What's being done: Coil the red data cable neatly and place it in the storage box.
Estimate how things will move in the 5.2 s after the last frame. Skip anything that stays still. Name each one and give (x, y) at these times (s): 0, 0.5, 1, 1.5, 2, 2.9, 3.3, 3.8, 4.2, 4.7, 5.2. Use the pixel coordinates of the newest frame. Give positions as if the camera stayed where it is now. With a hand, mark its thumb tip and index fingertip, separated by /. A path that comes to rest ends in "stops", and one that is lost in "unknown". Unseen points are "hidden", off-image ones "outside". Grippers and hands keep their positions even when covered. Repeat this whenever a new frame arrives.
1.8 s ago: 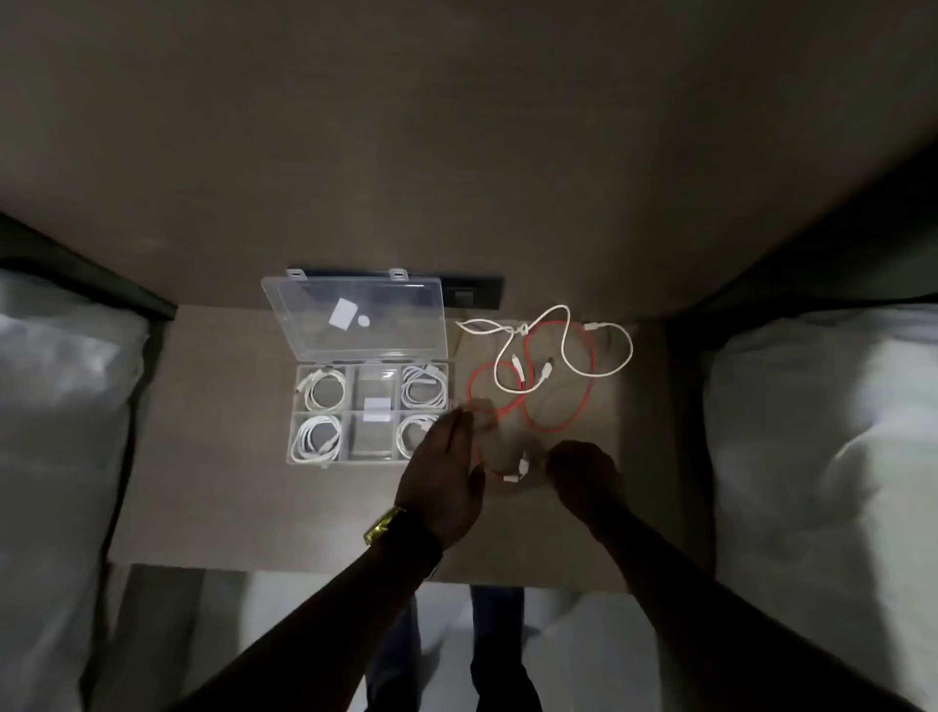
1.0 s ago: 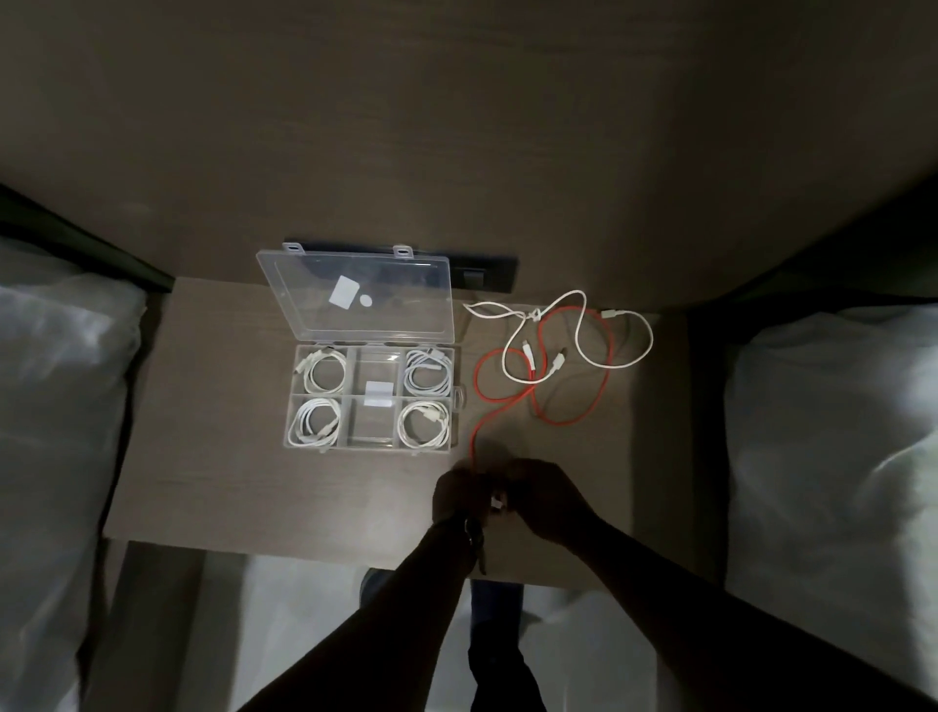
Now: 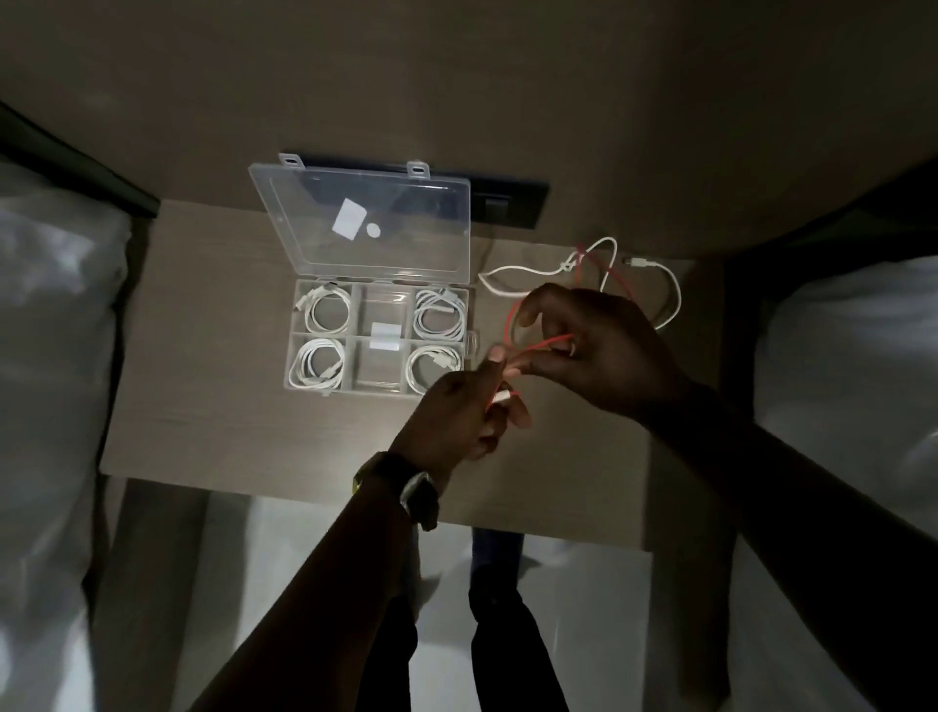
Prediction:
red data cable: (535, 345) (482, 401) (427, 352) (509, 429) (513, 361) (434, 451) (382, 416) (372, 342) (387, 306) (391, 312) (394, 310)
left hand: (503, 344)/(527, 412) (382, 299)/(404, 298) (354, 310)/(368, 310) (476, 377)/(517, 440) (498, 336)/(525, 386) (422, 381)/(448, 461) unknown
right hand: (508, 359)/(527, 326) (510, 416)/(517, 428) (528, 404)/(535, 417) (524, 378)/(541, 387) (522, 338)/(520, 323) (429, 456)/(435, 422) (369, 432)/(366, 397) (355, 335)/(376, 329) (375, 298)/(391, 299) (393, 303)/(399, 305) (392, 345)/(400, 309)

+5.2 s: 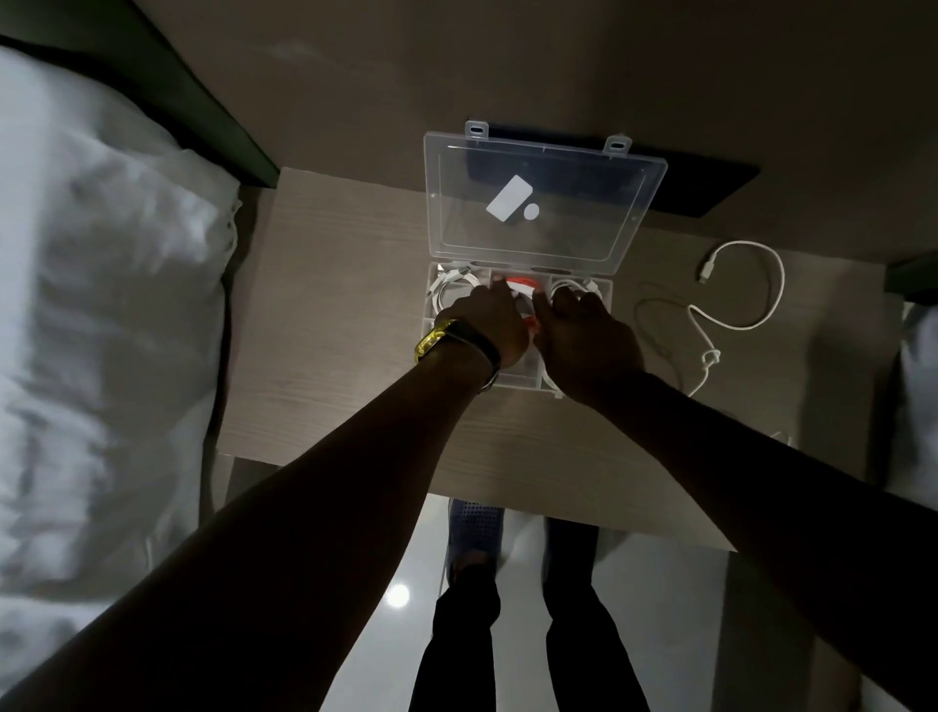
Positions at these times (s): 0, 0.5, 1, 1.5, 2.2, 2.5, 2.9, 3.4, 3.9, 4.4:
red data cable: (523, 298) (526, 301) (524, 301) (532, 300) (535, 289) (534, 291) (534, 293) (520, 272) (518, 290) (516, 303)
clear plastic storage box with hinged lid: (519, 308) (519, 308) (519, 308) (519, 308) (519, 308) (519, 308) (519, 308) (519, 280) (516, 300) (515, 312)
left hand: (518, 320)/(504, 278) (500, 317)/(505, 266) (498, 313)/(509, 285) (507, 314)/(524, 298) (535, 316)/(526, 273) (520, 320)/(512, 264) (531, 322)/(518, 271) (521, 318)/(514, 263) (498, 337)/(507, 288) (488, 312)/(472, 257)
right hand: (536, 335)/(542, 298) (526, 331)/(540, 270) (531, 330)/(535, 286) (546, 308)/(536, 288) (547, 328)/(542, 258) (554, 326)/(562, 258) (543, 321)/(526, 270) (515, 313)/(528, 261) (538, 322)/(533, 277) (536, 321)/(525, 285)

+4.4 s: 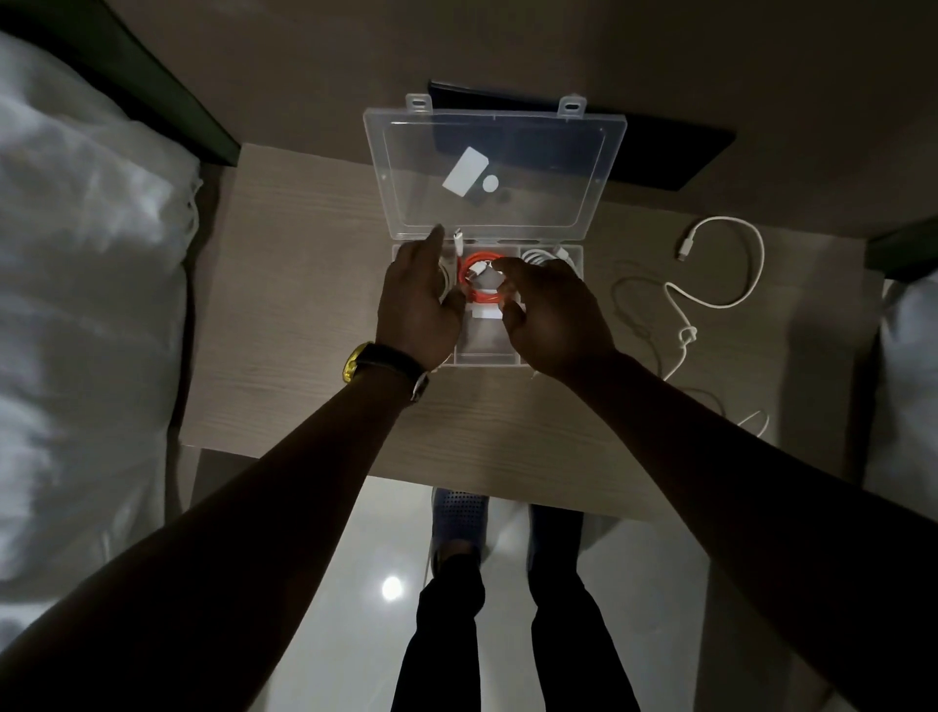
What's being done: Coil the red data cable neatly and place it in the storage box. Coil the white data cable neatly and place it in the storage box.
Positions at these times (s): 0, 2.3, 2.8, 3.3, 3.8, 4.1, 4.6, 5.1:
white data cable: (686, 329) (631, 414) (657, 300) (655, 344) (636, 392) (577, 296) (614, 401) (562, 368)
left hand: (459, 291)/(441, 232) (561, 201)/(581, 196) (671, 265)/(715, 283) (695, 313)/(711, 363) (666, 356)/(674, 401) (552, 250)/(610, 265) (640, 359)/(671, 420) (551, 312)/(587, 358)
right hand: (509, 299)/(496, 261) (683, 441)/(666, 444) (722, 302)/(714, 324) (717, 285)/(720, 305) (701, 354)/(701, 365) (638, 377)/(620, 388) (669, 383)/(661, 387) (584, 387)/(559, 373)

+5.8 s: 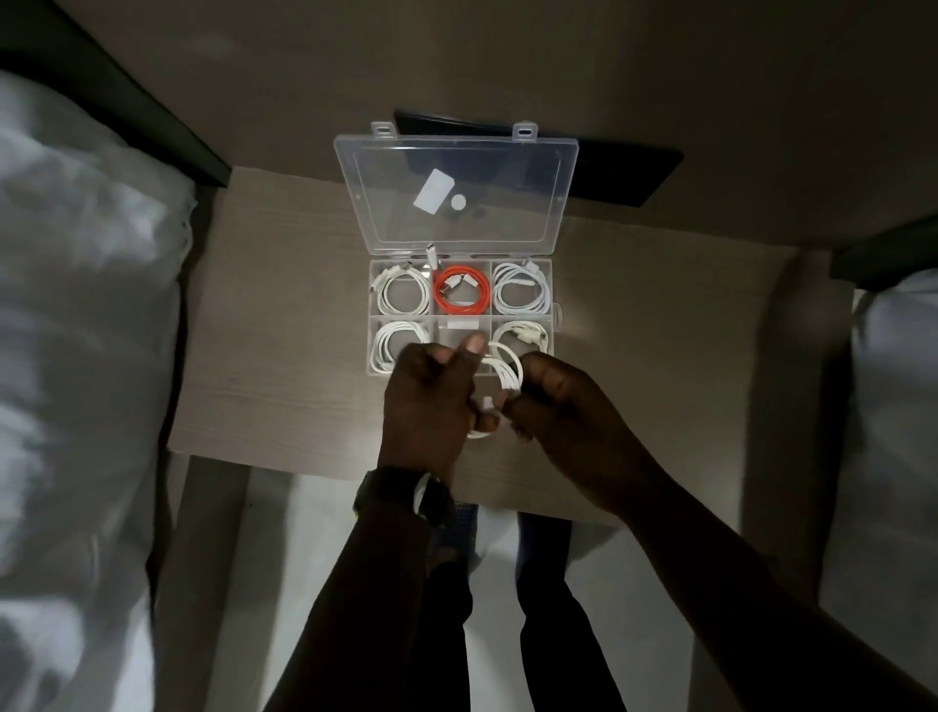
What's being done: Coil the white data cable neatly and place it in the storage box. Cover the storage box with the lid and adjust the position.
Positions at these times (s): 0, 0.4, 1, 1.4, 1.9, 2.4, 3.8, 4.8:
white data cable: (492, 382) (460, 337) (460, 339) (461, 347) stops
clear plastic storage box with hinged lid: (460, 298) (460, 298) (460, 298) (460, 298) (460, 298) (460, 298) (460, 298) (460, 321)
left hand: (480, 336)/(464, 367) (441, 320)/(448, 309) (440, 321)/(445, 306) (438, 324)/(449, 311) (447, 351)/(453, 327) (444, 362)/(455, 325) (375, 283)/(366, 252) (412, 387)/(406, 333)
right hand: (498, 396)/(496, 397) (473, 339)/(471, 341) (477, 337)/(480, 320) (473, 349)/(490, 334) (455, 375)/(489, 344) (469, 354)/(486, 343) (517, 234)/(547, 200) (514, 383)/(524, 327)

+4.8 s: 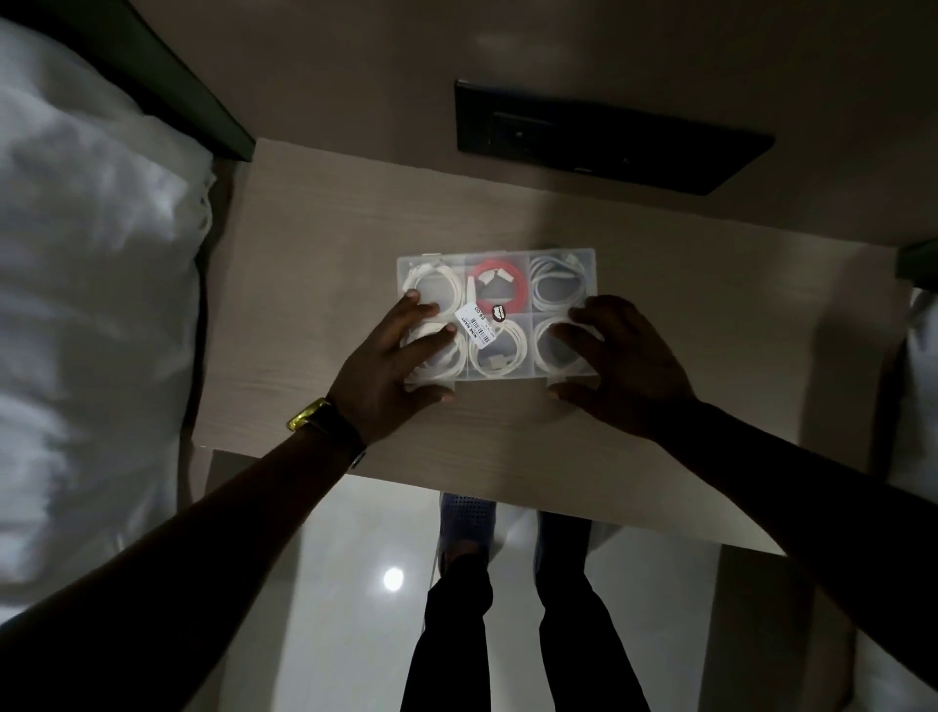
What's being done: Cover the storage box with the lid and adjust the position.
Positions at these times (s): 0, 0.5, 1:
clear plastic storage box with hinged lid: (498, 316) (501, 314) (556, 245)
left hand: (451, 386)/(445, 329) (453, 375)/(447, 327) (482, 302)/(501, 243)
right hand: (557, 383)/(569, 324) (551, 376)/(567, 331) (582, 319)/(615, 263)

